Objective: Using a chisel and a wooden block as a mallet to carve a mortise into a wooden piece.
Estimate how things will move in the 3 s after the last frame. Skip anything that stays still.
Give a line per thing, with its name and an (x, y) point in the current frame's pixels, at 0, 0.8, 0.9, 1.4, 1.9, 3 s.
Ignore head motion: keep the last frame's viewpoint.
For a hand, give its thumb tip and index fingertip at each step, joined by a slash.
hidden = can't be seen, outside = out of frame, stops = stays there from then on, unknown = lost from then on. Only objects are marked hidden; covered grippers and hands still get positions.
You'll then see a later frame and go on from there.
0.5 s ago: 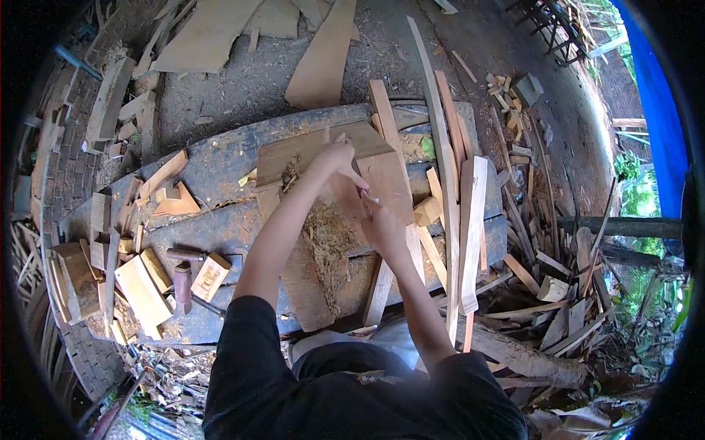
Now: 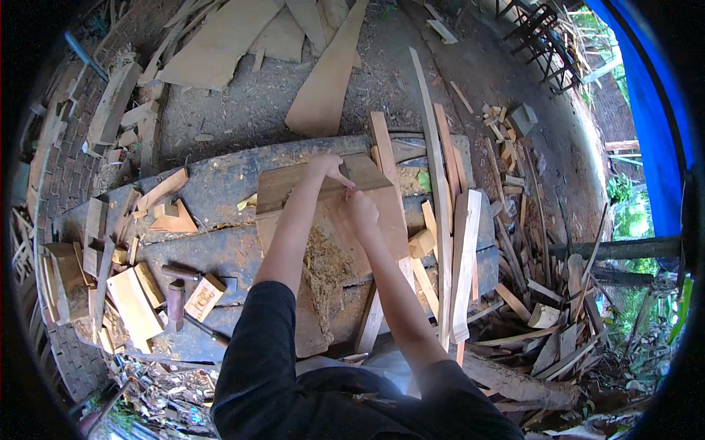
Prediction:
small wooden hand plane: (346, 179) (355, 239) (364, 245) (362, 222) (354, 193) (355, 202)
left hand: (352, 194)/(340, 159) (366, 256)/(349, 193) (371, 264)/(357, 200) (363, 232)/(349, 181) (356, 201)/(340, 167) (358, 209)/(339, 173)
right hand: (349, 202)/(351, 194) (371, 284)/(369, 259) (376, 291)/(374, 264) (369, 264)/(368, 239) (357, 229)/(358, 207) (360, 233)/(359, 211)

